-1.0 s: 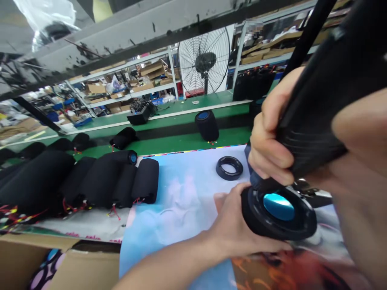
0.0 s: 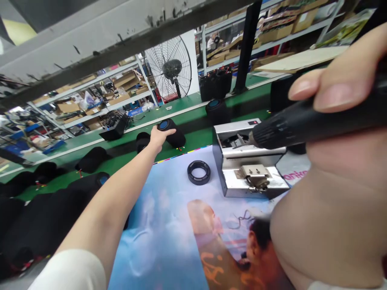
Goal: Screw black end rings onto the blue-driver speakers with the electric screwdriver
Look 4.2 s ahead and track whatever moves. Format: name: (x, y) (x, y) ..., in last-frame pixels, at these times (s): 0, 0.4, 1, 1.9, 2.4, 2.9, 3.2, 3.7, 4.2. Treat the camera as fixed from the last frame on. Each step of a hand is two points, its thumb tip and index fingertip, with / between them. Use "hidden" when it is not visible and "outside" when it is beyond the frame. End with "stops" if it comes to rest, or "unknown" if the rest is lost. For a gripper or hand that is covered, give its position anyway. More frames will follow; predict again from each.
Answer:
black electric screwdriver: hidden (246, 118) (192, 166) (187, 205) (182, 205) (185, 202) (181, 200) (186, 206) (385, 171)
black speaker with blue driver: (171, 134) (150, 166) (154, 217) (149, 227) (155, 234) (161, 229) (162, 227) (160, 232) (177, 228)
black plastic end ring: (198, 172) (198, 172) (194, 177) (170, 196) (166, 219) (170, 220) (169, 220) (171, 222) (182, 220)
left hand: (173, 128)/(164, 123) (164, 170)/(138, 149) (169, 241)/(156, 184) (150, 232)/(146, 183) (147, 259)/(163, 180) (171, 278)/(167, 190) (173, 272)/(168, 191) outside/(166, 195) (201, 245)/(181, 194)

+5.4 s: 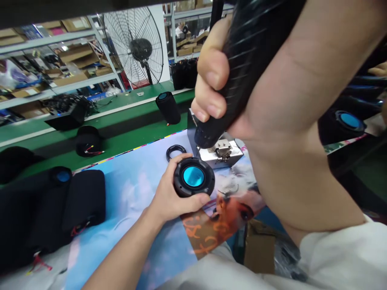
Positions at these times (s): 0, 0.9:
black electric screwdriver: (245, 64) (199, 77)

